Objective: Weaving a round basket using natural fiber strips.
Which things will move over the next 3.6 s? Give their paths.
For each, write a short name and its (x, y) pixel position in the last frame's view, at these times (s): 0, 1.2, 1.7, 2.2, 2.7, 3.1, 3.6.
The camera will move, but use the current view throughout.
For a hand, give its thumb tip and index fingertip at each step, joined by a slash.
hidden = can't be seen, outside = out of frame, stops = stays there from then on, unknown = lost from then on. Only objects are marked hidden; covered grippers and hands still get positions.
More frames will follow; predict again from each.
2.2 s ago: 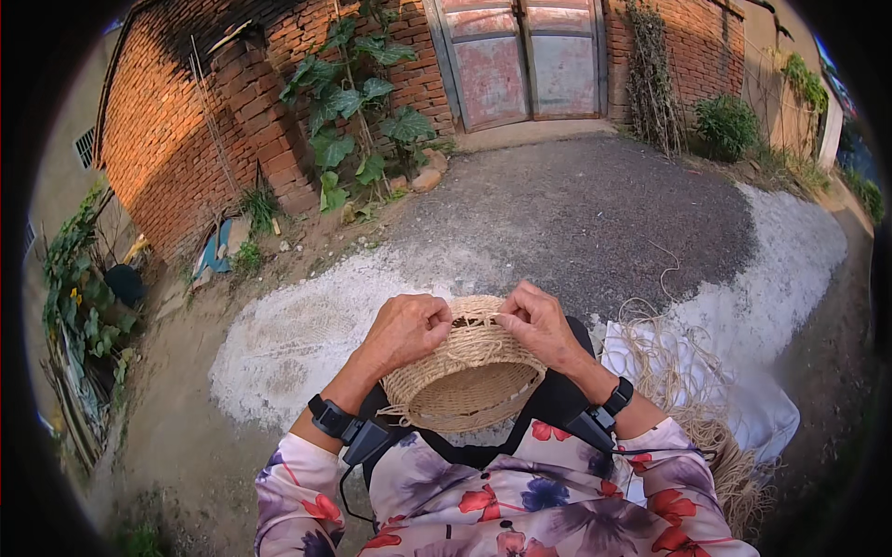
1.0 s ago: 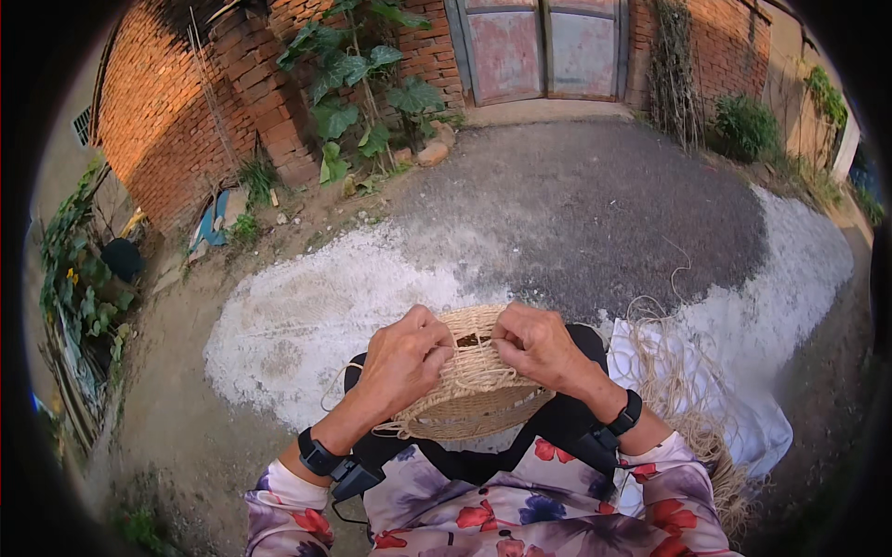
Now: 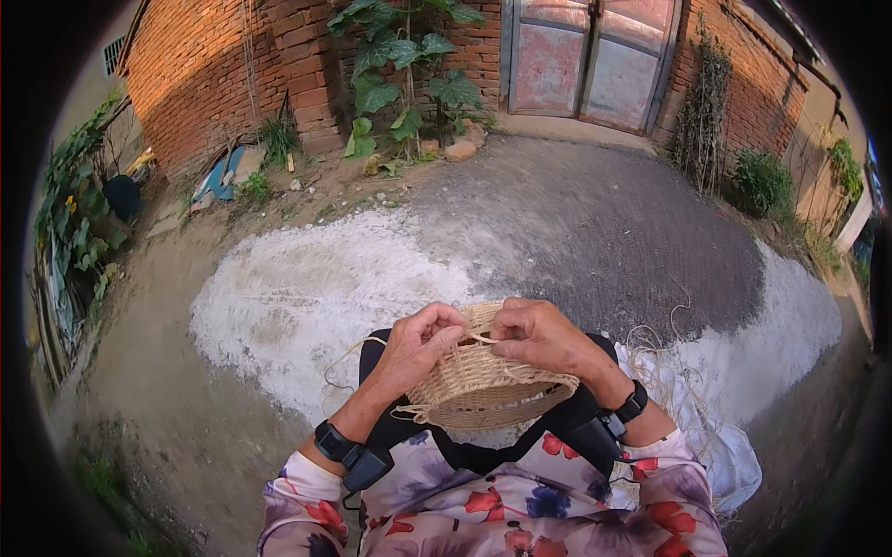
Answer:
round woven basket: (485, 368) (490, 364) (508, 367) (510, 376) stops
long fiber strand: (355, 345) (358, 345) (370, 345) (397, 373) (405, 355) (501, 338) (446, 351)
left hand: (463, 340)/(460, 339) (453, 366)/(449, 365) (466, 371)/(458, 368) (572, 371)/(565, 369) (557, 348)/(558, 342) (447, 345)/(435, 325) (394, 360)/(393, 371)
right hand: (498, 352)/(500, 341) (478, 383)/(481, 376) (501, 384)/(497, 374) (584, 356)/(593, 358) (583, 358)/(579, 347) (587, 347)/(589, 347) (582, 349)/(584, 345)

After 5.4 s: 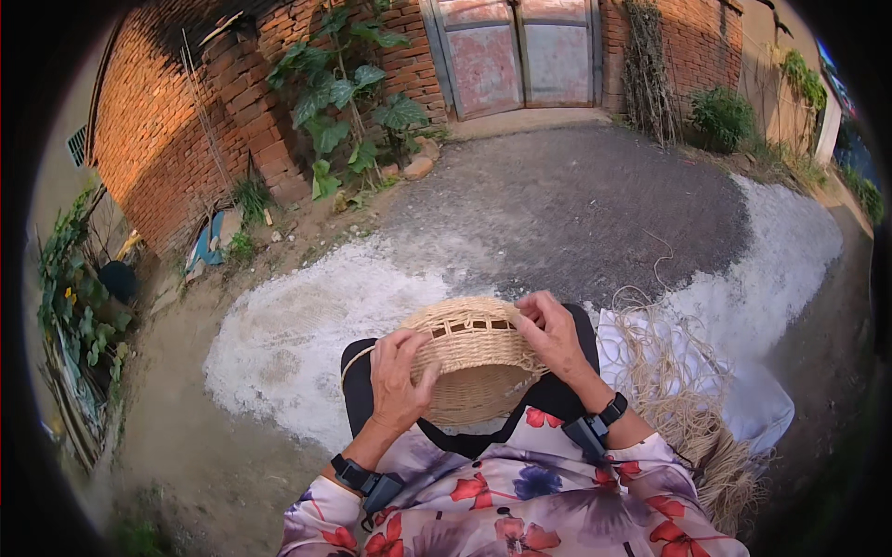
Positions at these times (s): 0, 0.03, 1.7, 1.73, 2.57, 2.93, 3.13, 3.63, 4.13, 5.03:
round woven basket: (471, 361) (468, 361) (463, 356) (463, 357) (460, 358) (458, 359) (460, 359) (456, 360) (454, 362) (450, 364)
long fiber strand: (355, 358) (354, 357) (586, 324) (586, 320) (585, 295) (571, 273) (563, 268) (532, 259) (528, 262) (520, 256)
left hand: (429, 367)/(430, 336) (421, 364)/(421, 334) (475, 373)/(481, 366) (474, 366)/(481, 360) (470, 337)/(480, 325) (473, 336)/(488, 324) (467, 332)/(484, 322) (460, 338)/(478, 325) (455, 334)/(474, 324) (456, 345)/(473, 335)
right hand: (523, 316)/(526, 315) (516, 315)/(519, 312) (516, 316)/(512, 318) (512, 319)/(509, 320) (517, 326)/(517, 321) (511, 326)/(505, 320) (505, 297)/(509, 302) (497, 326)/(494, 318) (489, 323)/(487, 315) (431, 311)/(426, 305)

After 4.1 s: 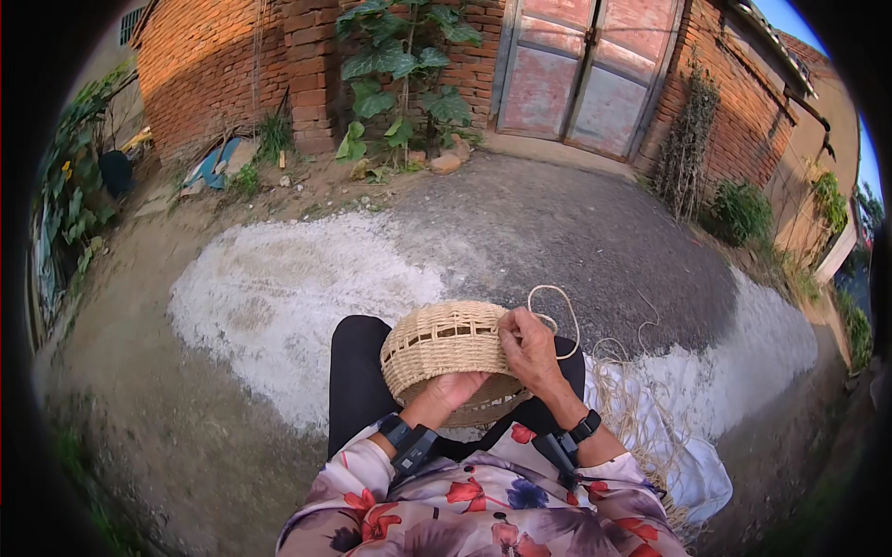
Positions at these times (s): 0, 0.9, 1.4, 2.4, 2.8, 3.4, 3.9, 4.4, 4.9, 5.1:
round woven basket: (454, 363) (452, 365) (449, 367) (449, 364) (450, 365) (446, 360) (451, 359) (468, 362) (473, 361) (478, 362)
long fiber strand: (557, 290) (564, 283) (559, 294) (556, 292) (556, 292) (554, 284) (561, 285) (565, 291) (570, 301) (572, 305)
left hand: (462, 336)/(481, 331) (457, 347)/(475, 342) (487, 406)/(493, 409) (479, 373)/(485, 366) (467, 366)/(474, 356) (462, 366)/(467, 353) (472, 384)/(483, 375) (455, 332)/(448, 329) (414, 317)/(410, 321) (426, 319)/(422, 323)
right hand: (503, 335)/(505, 327) (459, 308)/(456, 301) (465, 330)/(455, 317) (487, 331)/(483, 325) (480, 328)/(473, 325) (468, 326)/(454, 320) (468, 331)/(466, 323) (464, 326)/(464, 319) (560, 368)/(570, 350) (588, 326)/(581, 327)

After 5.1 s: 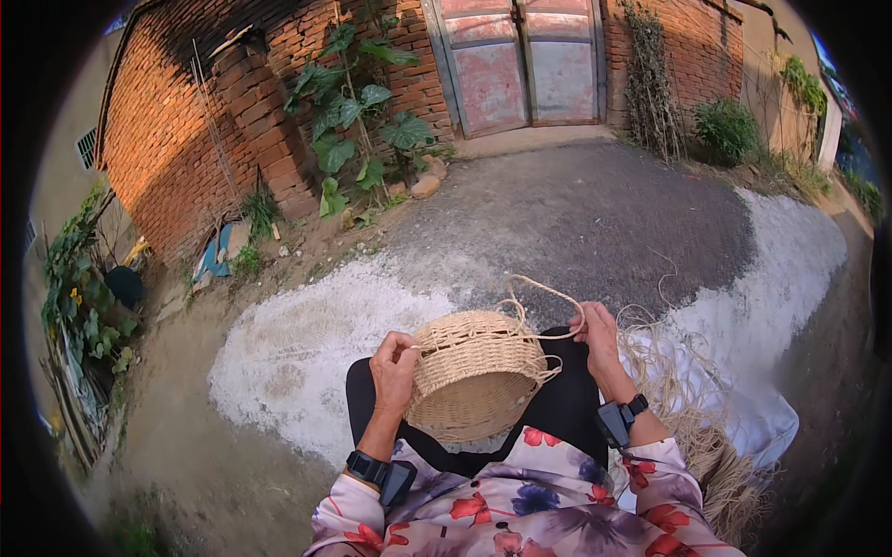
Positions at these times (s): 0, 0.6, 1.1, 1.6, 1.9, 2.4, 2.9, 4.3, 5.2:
long fiber strand: (553, 292) (595, 209) (575, 344) (394, 390) (390, 387) (472, 357) (472, 356) (410, 383) (385, 396)
left hand: (414, 348)/(412, 352) (413, 372)/(408, 364) (402, 381)/(394, 378) (251, 430)/(247, 439) (311, 386)/(305, 380) (406, 376)/(402, 378) (417, 386)/(411, 381) (323, 414)/(318, 415) (283, 401)/(282, 392)
right hand: (581, 307)/(576, 310) (619, 265)/(615, 271) (624, 336)/(624, 337) (556, 359)/(556, 349) (551, 361)/(551, 360) (560, 352)/(554, 362) (566, 348)/(559, 359) (596, 363)/(598, 379) (590, 345)/(590, 341)

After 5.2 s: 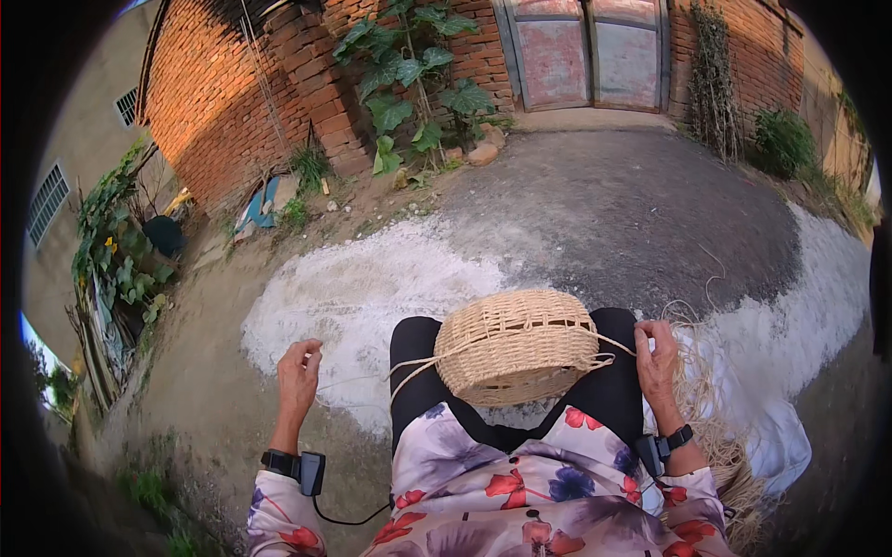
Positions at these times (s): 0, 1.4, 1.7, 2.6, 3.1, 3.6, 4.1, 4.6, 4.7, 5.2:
round woven basket: (516, 348) (518, 346) (515, 347) (506, 349) (499, 334) (508, 337) (504, 326) stops
long fiber strand: (432, 361) (418, 367) (443, 355) (433, 362) (373, 354) (373, 354) (407, 263) (577, 210) (605, 181) (626, 255)
left hand: (318, 356)/(317, 347) (269, 428)/(257, 419) (425, 371)/(422, 357) (450, 390)/(435, 350) (449, 364)/(436, 320) (453, 350)/(444, 300) (378, 281)/(385, 264) (422, 218)/(421, 218) (473, 219)/(473, 216) (534, 297)/(548, 281)
right hand: (642, 332)/(641, 329) (598, 331)/(595, 325) (584, 331)/(582, 325) (538, 363)/(533, 321) (559, 309)/(565, 264) (574, 351)/(586, 301) (453, 286)/(445, 256) (636, 327)/(642, 327) (644, 297)/(654, 284) (552, 294)/(528, 291)

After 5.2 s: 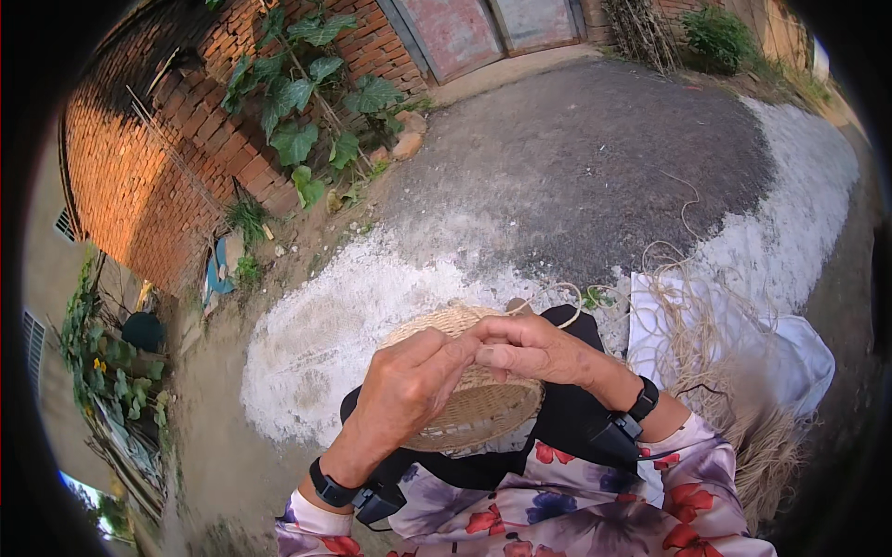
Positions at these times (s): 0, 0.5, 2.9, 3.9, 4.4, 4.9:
long fiber strand: (567, 288) (543, 234) (502, 228) (561, 275) stops
left hand: (464, 366)/(474, 346) (507, 438)/(513, 428) (453, 356)/(477, 339) (447, 373)/(471, 346) (458, 369)/(468, 347) (423, 365)/(446, 344)
right hand: (480, 368)/(460, 352) (524, 331)/(519, 323) (453, 296)/(445, 282) (475, 338)/(474, 333) (472, 346)/(476, 337) (478, 341)/(473, 339)

